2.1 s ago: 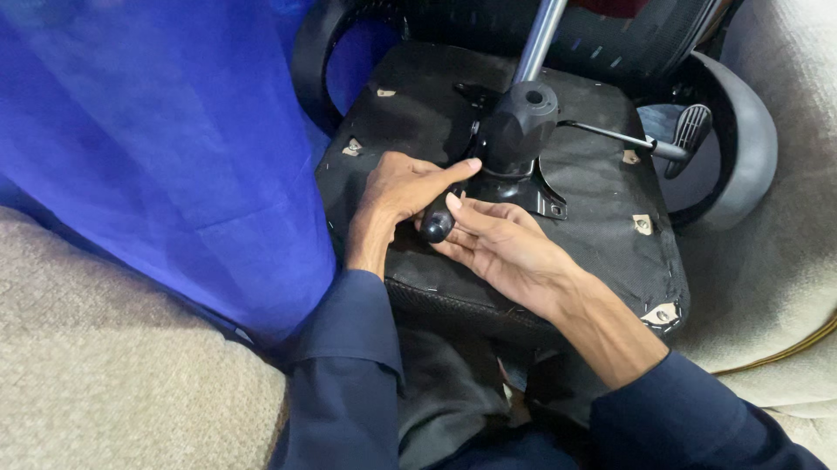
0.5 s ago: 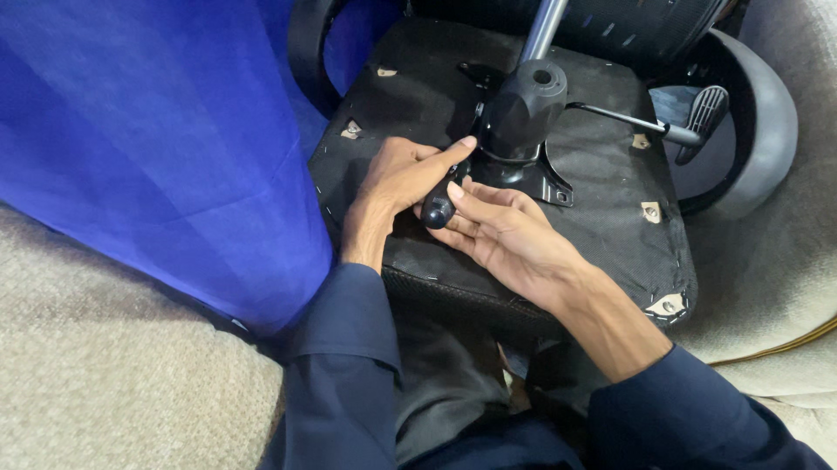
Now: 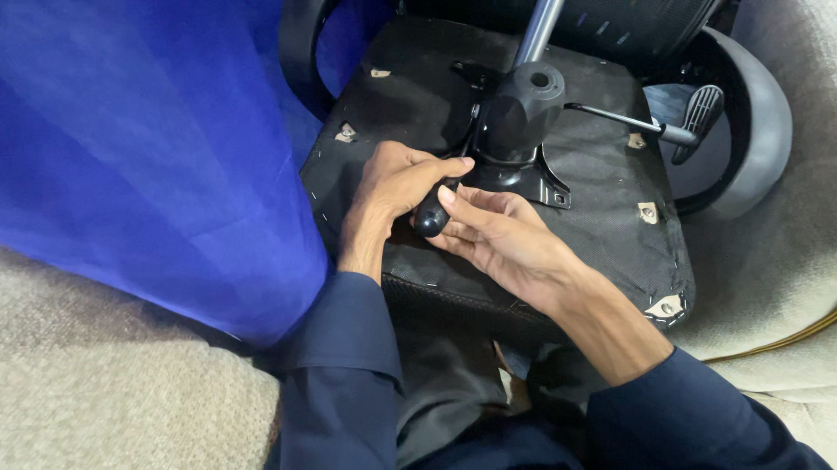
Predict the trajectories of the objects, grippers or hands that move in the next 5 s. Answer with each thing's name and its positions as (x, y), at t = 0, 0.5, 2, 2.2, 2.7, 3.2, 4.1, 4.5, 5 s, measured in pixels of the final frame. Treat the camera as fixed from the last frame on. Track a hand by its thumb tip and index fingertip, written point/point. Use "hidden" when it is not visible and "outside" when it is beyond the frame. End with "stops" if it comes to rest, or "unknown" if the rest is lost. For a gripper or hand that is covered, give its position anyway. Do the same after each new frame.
black-handled screwdriver: (433, 211) (435, 211) (443, 220) (529, 183) (595, 144) (586, 156) (618, 153) (608, 156) (585, 158)
black office chair: (510, 146) (510, 146) (510, 146) (510, 146) (510, 146) (510, 146) (522, 151) (535, 155) (522, 162)
left hand: (463, 164)/(447, 178) (463, 161)/(445, 186) (462, 154)/(445, 187) (453, 132)/(456, 157) (418, 159)/(413, 139) (360, 141)/(354, 123) (382, 153)/(340, 162) (381, 154)/(356, 174) (390, 153)/(349, 176)
right hand: (448, 192)/(437, 200) (447, 192)/(437, 199) (415, 252)/(428, 189) (503, 198)/(524, 161) (607, 144)/(616, 126) (585, 153)/(600, 138) (688, 93)/(634, 131) (671, 88)/(610, 98) (647, 85)/(582, 89)

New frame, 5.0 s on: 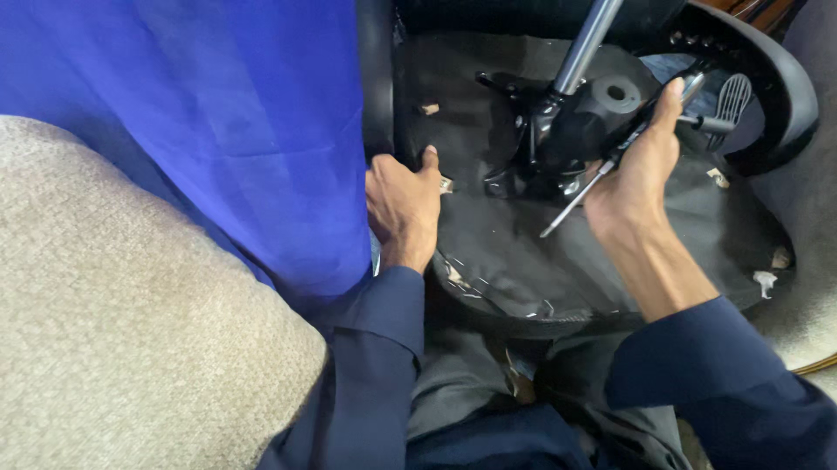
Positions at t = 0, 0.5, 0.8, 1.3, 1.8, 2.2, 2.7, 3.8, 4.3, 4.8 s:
black-handled screwdriver: (620, 154) (582, 159) (591, 154) (585, 152) (589, 144) (575, 142) (565, 142) (534, 115) (540, 111) (535, 108)
black office chair: (560, 157) (537, 158) (541, 154) (540, 148) (542, 146) (533, 143) (520, 143) stops
left hand: (433, 146)/(393, 166) (434, 150)/(395, 166) (444, 154)/(408, 177) (486, 170)/(474, 135) (469, 143)/(480, 136) (469, 138)/(474, 127) (440, 145)/(449, 117) (486, 161)/(480, 147) (477, 150)/(460, 132) (435, 141)/(445, 137)
right hand: (682, 86)/(619, 90) (639, 96)/(585, 101) (645, 93)/(587, 99) (644, 86)/(581, 100) (643, 87)/(581, 88) (626, 84)/(567, 86) (614, 83)/(574, 116) (550, 62)/(544, 52) (519, 117)/(559, 56) (513, 110)/(556, 59)

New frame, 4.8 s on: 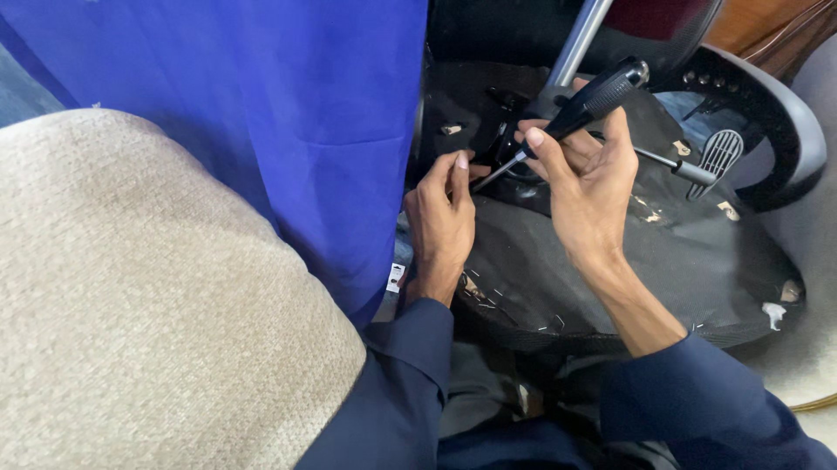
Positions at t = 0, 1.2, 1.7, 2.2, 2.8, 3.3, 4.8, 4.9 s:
black-handled screwdriver: (556, 131) (530, 115) (543, 121) (541, 118) (538, 119) (548, 121) (548, 122) (548, 115)
left hand: (462, 159)/(470, 156) (491, 171)/(485, 160) (497, 165)/(499, 154) (505, 166)/(498, 156) (514, 151)/(504, 132) (531, 139)/(528, 119) (530, 136)/(530, 147) (530, 136)/(528, 142)
right hand: (537, 131)/(576, 87) (508, 133)/(519, 106) (523, 131)/(536, 117) (530, 126)/(540, 94) (541, 120)/(554, 84) (575, 104)/(593, 69) (558, 112)/(583, 70) (564, 112)/(573, 67)

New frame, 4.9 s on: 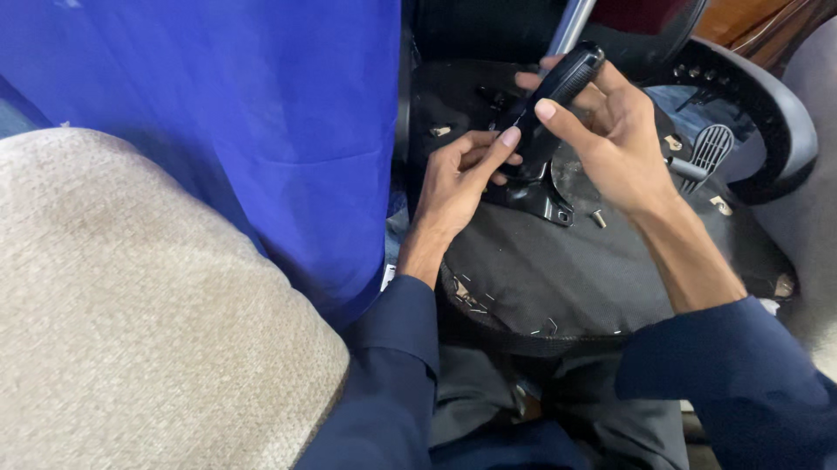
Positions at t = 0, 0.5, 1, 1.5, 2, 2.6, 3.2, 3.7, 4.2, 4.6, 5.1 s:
black-handled screwdriver: (530, 115) (522, 102) (505, 93) (506, 102) (500, 100) stops
left hand: (512, 136)/(512, 142) (500, 118)/(504, 122) (497, 117)/(484, 110) (496, 114)/(495, 106) (493, 101)/(497, 97) (490, 109)/(492, 100) (504, 115)/(498, 116) (498, 111)/(500, 111) (490, 104)/(500, 105) (475, 98)/(496, 107) (484, 102)/(502, 106)
right hand: (545, 112)/(552, 66) (539, 77)/(543, 45) (530, 62)/(521, 33) (518, 58)/(509, 45) (516, 51)/(502, 37) (510, 55)/(499, 39) (510, 65)/(499, 47) (511, 44)/(490, 43) (518, 63)/(506, 46) (512, 57)/(507, 42) (513, 54)/(508, 39)

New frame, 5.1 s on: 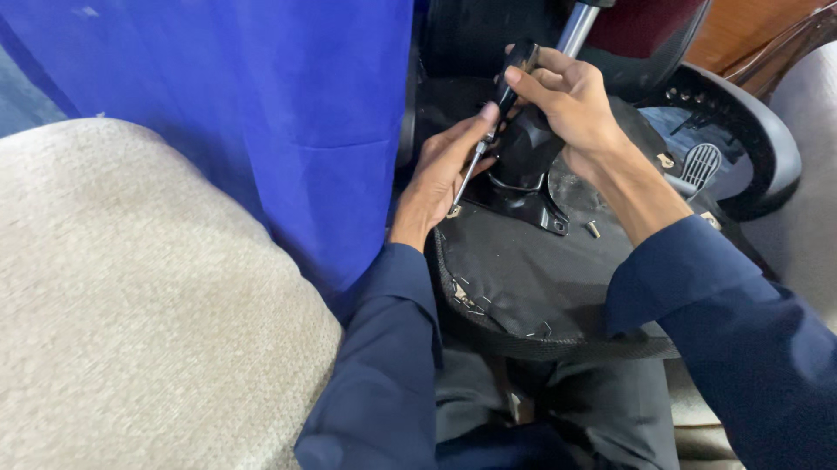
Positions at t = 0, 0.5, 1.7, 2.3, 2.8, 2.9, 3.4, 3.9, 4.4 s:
left hand: (484, 116)/(501, 121) (481, 121)/(497, 118) (495, 124)/(502, 121) (490, 120)/(496, 118) (499, 128)/(495, 116) (481, 110)/(500, 126) (500, 125)/(493, 115) stops
right hand: (511, 74)/(507, 60) (525, 57)/(513, 52) (514, 71)/(513, 40) (505, 79)/(508, 61) (508, 77)/(502, 74) (506, 78)/(502, 74) (514, 79)/(506, 77) (513, 86)/(506, 84) (514, 91)/(504, 89)

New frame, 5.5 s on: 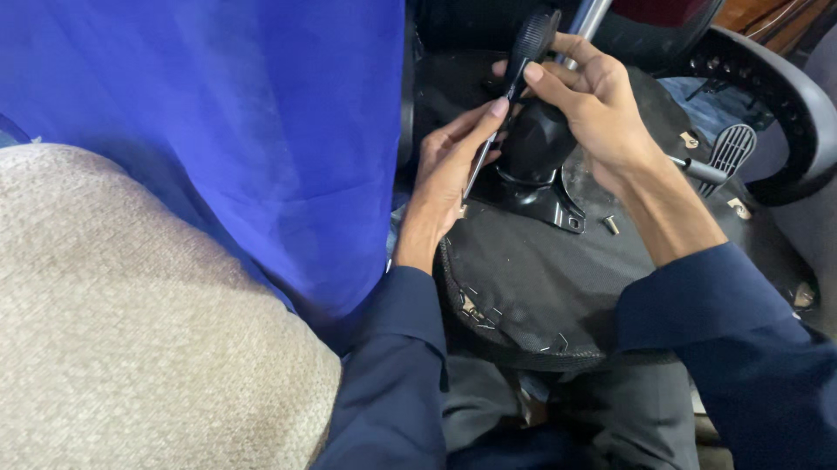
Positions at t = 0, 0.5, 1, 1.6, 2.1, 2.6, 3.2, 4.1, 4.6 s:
right hand: (532, 71)/(526, 40) (533, 72)/(531, 39) (522, 76)/(515, 62) (521, 70)/(521, 46) (523, 74)/(513, 50) (520, 76)/(517, 52) (520, 81)/(514, 54) (541, 67)/(524, 52) (555, 61)/(532, 52)

